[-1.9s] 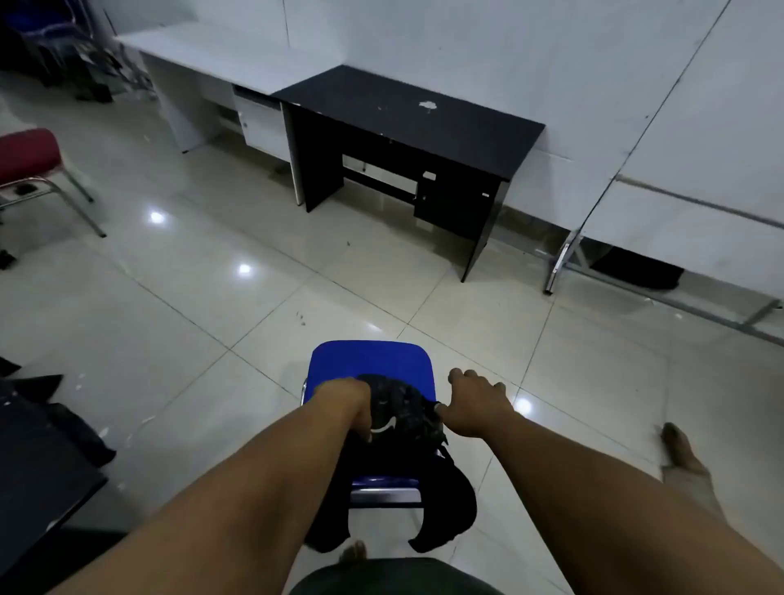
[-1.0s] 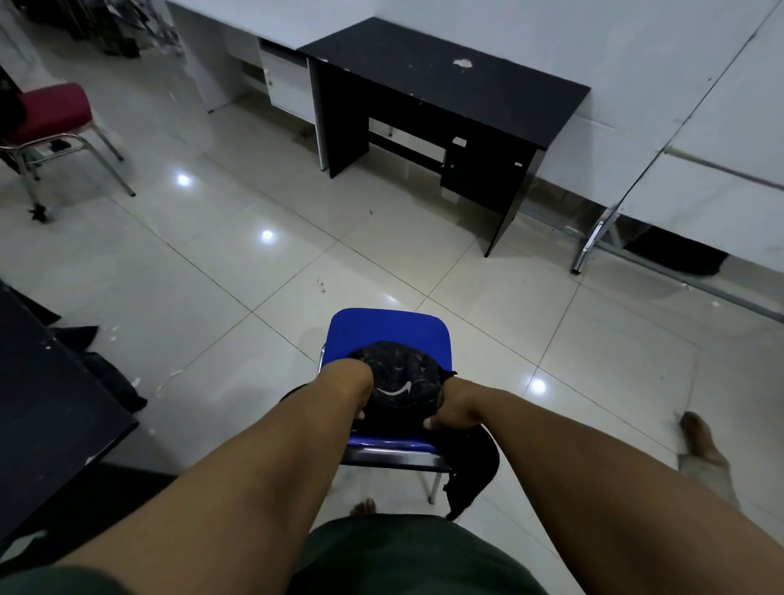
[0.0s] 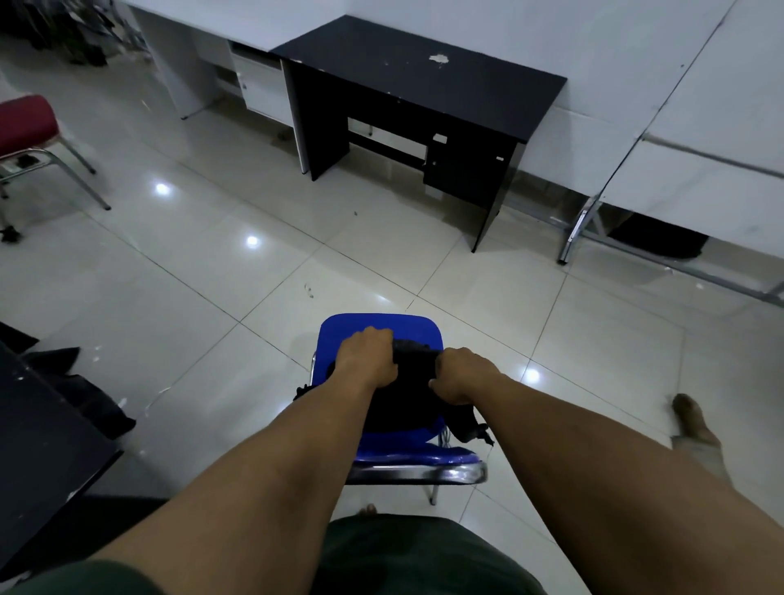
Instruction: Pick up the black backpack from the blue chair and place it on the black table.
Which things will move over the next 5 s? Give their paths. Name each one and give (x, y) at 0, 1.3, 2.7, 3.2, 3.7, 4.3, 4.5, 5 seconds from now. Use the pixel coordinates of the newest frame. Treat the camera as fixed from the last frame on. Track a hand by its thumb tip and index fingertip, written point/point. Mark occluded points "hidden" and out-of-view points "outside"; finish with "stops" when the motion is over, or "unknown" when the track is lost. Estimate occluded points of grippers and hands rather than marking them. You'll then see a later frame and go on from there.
black Nike backpack: (410, 390) (509, 273) (551, 125) (551, 40) (544, 31) (551, 22) stops
left hand: (390, 362)/(384, 344) (576, 193)/(571, 200) (544, 55)/(541, 46) outside outside outside outside outside
right hand: (433, 384)/(439, 379) (573, 229)/(570, 230) (594, 55)/(606, 51) outside outside outside outside outside

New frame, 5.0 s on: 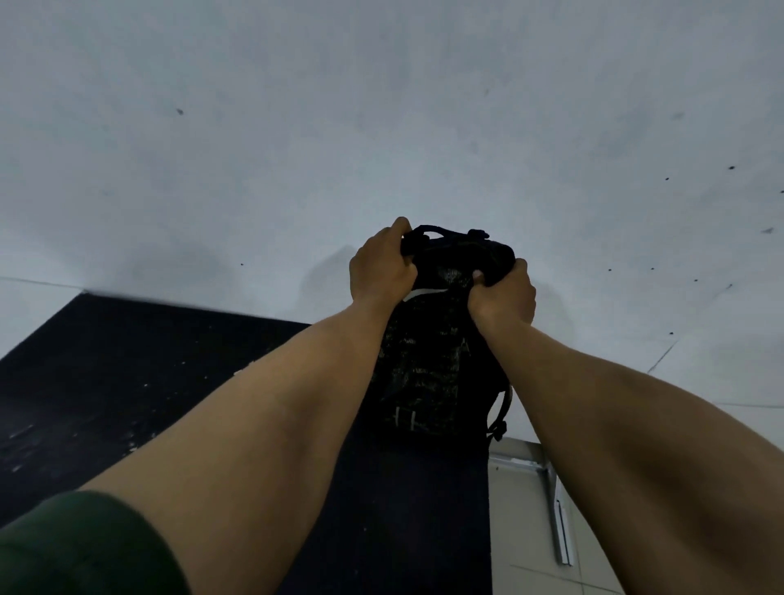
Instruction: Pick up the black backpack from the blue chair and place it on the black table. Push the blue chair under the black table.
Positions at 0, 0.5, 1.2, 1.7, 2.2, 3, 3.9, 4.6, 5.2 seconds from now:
black Nike backpack: (441, 341) (440, 337) (435, 336) (431, 327) (414, 302) stops
left hand: (397, 265)/(407, 241) (405, 238)/(402, 218) (403, 239)/(400, 235) (420, 278)/(414, 280) (438, 494)/(436, 496) outside outside outside unknown
right hand: (483, 270)/(501, 270) (475, 248)/(490, 245) (467, 248)/(497, 223) (435, 293)/(438, 291) (447, 500)/(453, 500) outside outside outside unknown

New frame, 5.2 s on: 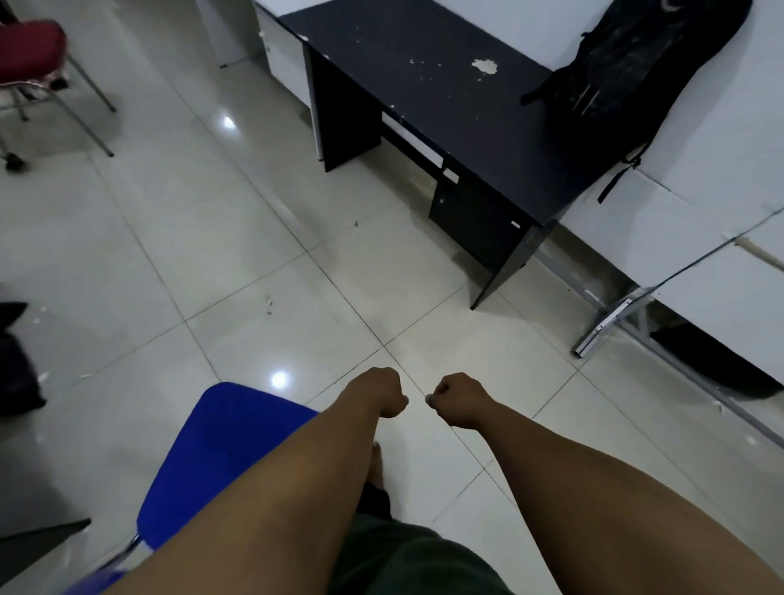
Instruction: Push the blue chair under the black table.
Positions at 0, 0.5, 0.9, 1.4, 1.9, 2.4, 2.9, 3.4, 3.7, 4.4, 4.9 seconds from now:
blue chair with chrome frame: (220, 466) (220, 466) (220, 466) (220, 466) (220, 466) (220, 466) (220, 466) (220, 466) (220, 466) (268, 470) (270, 467)
left hand: (403, 397)/(390, 391) (358, 467)/(350, 460) (333, 524)/(322, 516) outside outside outside outside outside outside outside outside
right hand: (426, 398)/(436, 401) (371, 486)/(383, 492) (337, 545)/(348, 546) outside outside outside outside outside outside outside outside

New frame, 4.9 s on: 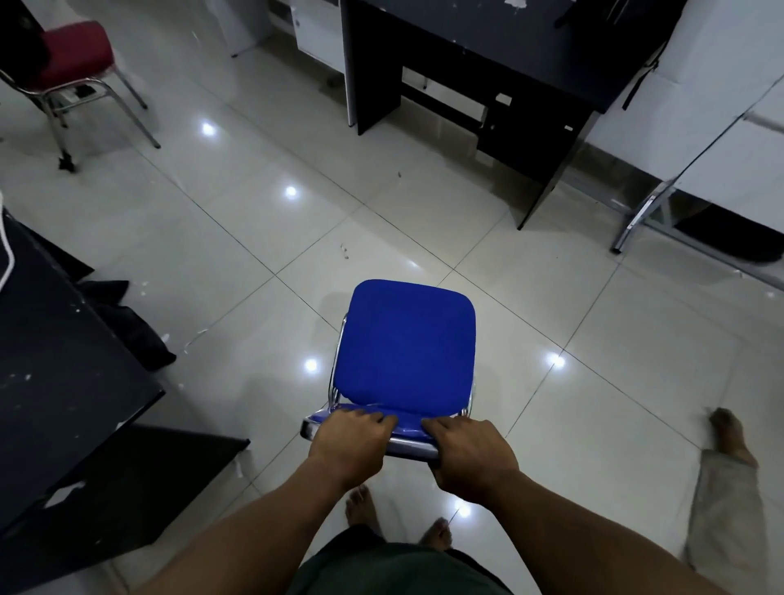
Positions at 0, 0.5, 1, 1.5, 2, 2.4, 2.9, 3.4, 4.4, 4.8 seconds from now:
blue chair with chrome frame: (404, 359) (406, 341) (407, 322) (405, 297) (394, 268) (390, 258) (382, 244) (371, 224) (351, 180) (339, 171)
left hand: (381, 435)/(393, 411) (388, 406)/(398, 389) (399, 365)/(407, 347) (410, 326)/(414, 313) (415, 279)/(412, 266) (408, 263)/(405, 251) (394, 240)/(390, 230) (376, 207)/(376, 199) (334, 147)/(336, 143) (302, 147)/(307, 137)
right hand: (422, 452)/(417, 423) (433, 412)/(429, 393) (437, 375)/(435, 359) (445, 329)/(444, 319) (437, 277)/(435, 269) (429, 259)/(427, 250) (412, 236)/(413, 229) (396, 207)/(398, 199) (355, 145)/(361, 143) (327, 129)/(338, 134)

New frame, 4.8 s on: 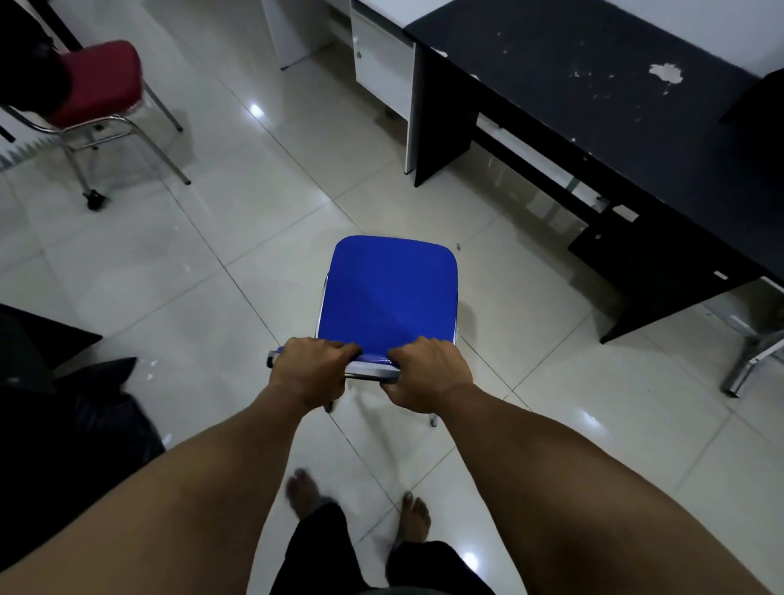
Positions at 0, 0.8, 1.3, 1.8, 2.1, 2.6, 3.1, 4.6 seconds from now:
blue chair with chrome frame: (388, 307) (381, 266) (390, 239) (402, 217) (407, 208) (424, 181) (442, 167) (480, 156)
left hand: (339, 378)/(349, 360) (316, 280)/(329, 273) (316, 227)/(332, 222) (338, 189)/(349, 185) (345, 175)/(358, 170) (359, 125)/(371, 124) (390, 101)/(399, 102) (463, 54)/(473, 52)
right hand: (382, 374)/(397, 370) (342, 290)/(358, 293) (336, 238)/(355, 244) (353, 195)/(372, 204) (357, 176)/(376, 185) (370, 132)/(387, 139) (399, 104)/(417, 121) (480, 59)/(490, 67)

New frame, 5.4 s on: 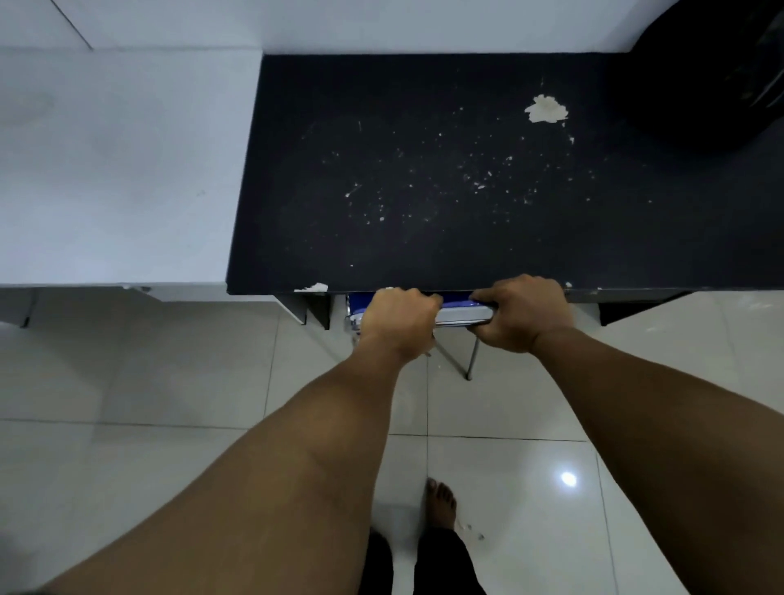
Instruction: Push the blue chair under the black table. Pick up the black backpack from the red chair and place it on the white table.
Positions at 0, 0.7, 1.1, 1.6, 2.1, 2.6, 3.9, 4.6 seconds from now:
blue chair with chrome frame: (443, 304) (433, 315) (425, 342) (434, 251) stops
left hand: (427, 316)/(429, 302) (407, 316)/(412, 302) (395, 351)/(392, 300) (366, 563)/(344, 533) outside outside outside outside
right hand: (464, 315)/(468, 297) (449, 316)/(452, 303) (455, 342)/(458, 316) (415, 549)/(426, 534) outside outside outside outside

